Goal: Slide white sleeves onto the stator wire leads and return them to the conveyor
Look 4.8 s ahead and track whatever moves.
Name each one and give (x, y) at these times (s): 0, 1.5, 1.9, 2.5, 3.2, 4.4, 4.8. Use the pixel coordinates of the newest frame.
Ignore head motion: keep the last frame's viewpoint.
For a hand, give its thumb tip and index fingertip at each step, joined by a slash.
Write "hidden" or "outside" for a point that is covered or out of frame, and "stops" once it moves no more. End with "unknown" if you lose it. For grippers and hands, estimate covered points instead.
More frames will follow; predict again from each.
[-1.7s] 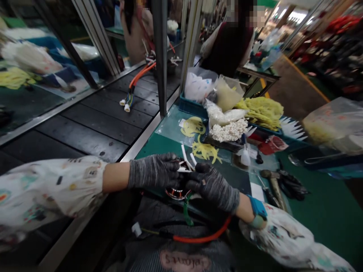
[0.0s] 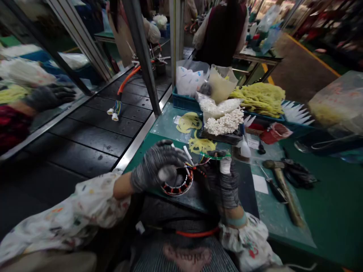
stator with orange cable and white sleeves: (176, 180) (176, 177) (177, 175) (176, 174) (175, 180) (187, 197) (190, 193)
green curved circuit board: (216, 155) hidden (210, 167) hidden hidden hidden hidden
left hand: (179, 164)/(185, 163) (172, 116)/(178, 115) (182, 191)/(190, 175) (171, 195)/(186, 195) (173, 189)/(181, 160) (176, 212)/(181, 177) (177, 213)/(195, 186)

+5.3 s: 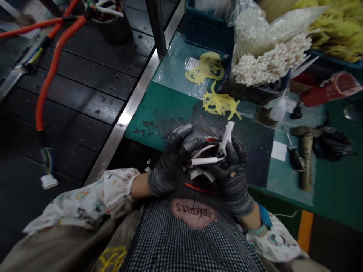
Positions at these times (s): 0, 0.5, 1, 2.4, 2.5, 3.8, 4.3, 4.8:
stator with orange cable and white sleeves: (204, 155) (211, 154) (200, 140) (196, 133) stops
green curved circuit board: hidden hidden (195, 150) (201, 141) stops
left hand: (206, 173)/(204, 140) (211, 165)/(228, 139) (201, 152)/(208, 117) (197, 148)/(197, 144) (198, 147)/(197, 142) (201, 149)/(196, 145) stops
right hand: (205, 165)/(202, 156) (216, 163)/(209, 155) (207, 146)/(198, 138) (278, 87)/(287, 76) (269, 87)/(274, 78) unknown

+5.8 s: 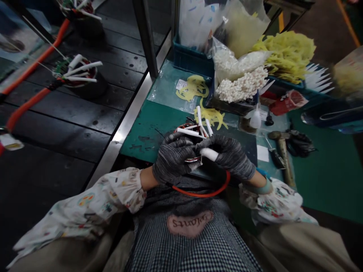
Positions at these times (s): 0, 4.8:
stator with orange cable and white sleeves: (190, 144) (190, 135)
left hand: (200, 159)/(197, 156) (180, 155)/(184, 144)

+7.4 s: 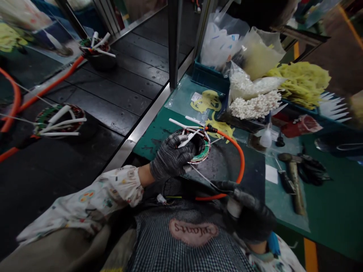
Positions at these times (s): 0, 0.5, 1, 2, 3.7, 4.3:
stator with orange cable and white sleeves: (194, 146) (194, 147) (194, 147) (192, 146) (184, 142) (196, 155)
green curved circuit board: (201, 154) (201, 156) hidden hidden (188, 152) (202, 164)
white zip tie: hidden (216, 142) hidden hidden hidden (219, 175)
white zip tie: (204, 178) (193, 152) (194, 164) (193, 162) (173, 157) (193, 190)
small white glue bottle: (266, 137) (266, 137) (266, 137) (266, 137) (278, 142) (203, 178)

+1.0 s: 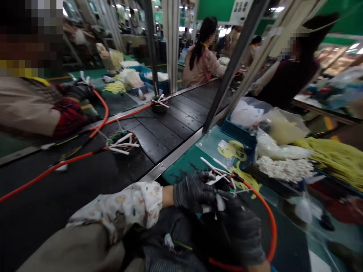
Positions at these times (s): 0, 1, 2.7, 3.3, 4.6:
stator with orange cable and white sleeves: (218, 189) (217, 188) (207, 180) (222, 198) (240, 208)
green curved circuit board: hidden hidden (209, 193) (227, 211) hidden
white zip tie: (216, 208) (216, 205) (194, 193) (216, 238) (239, 249)
small white glue bottle: (304, 208) (304, 208) (320, 217) (225, 229) hidden
right hand: (221, 198)/(217, 192) (221, 198)/(220, 196) (301, 209)/(303, 207) (219, 235)/(218, 219) unknown

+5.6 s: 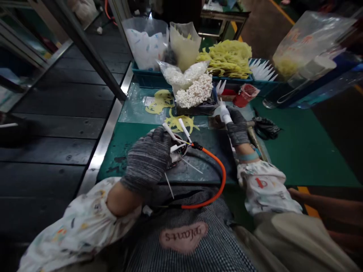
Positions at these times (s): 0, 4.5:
stator with orange cable and white sleeves: (172, 151) outside
right hand: (225, 113)/(224, 109) (203, 151)/(199, 145)

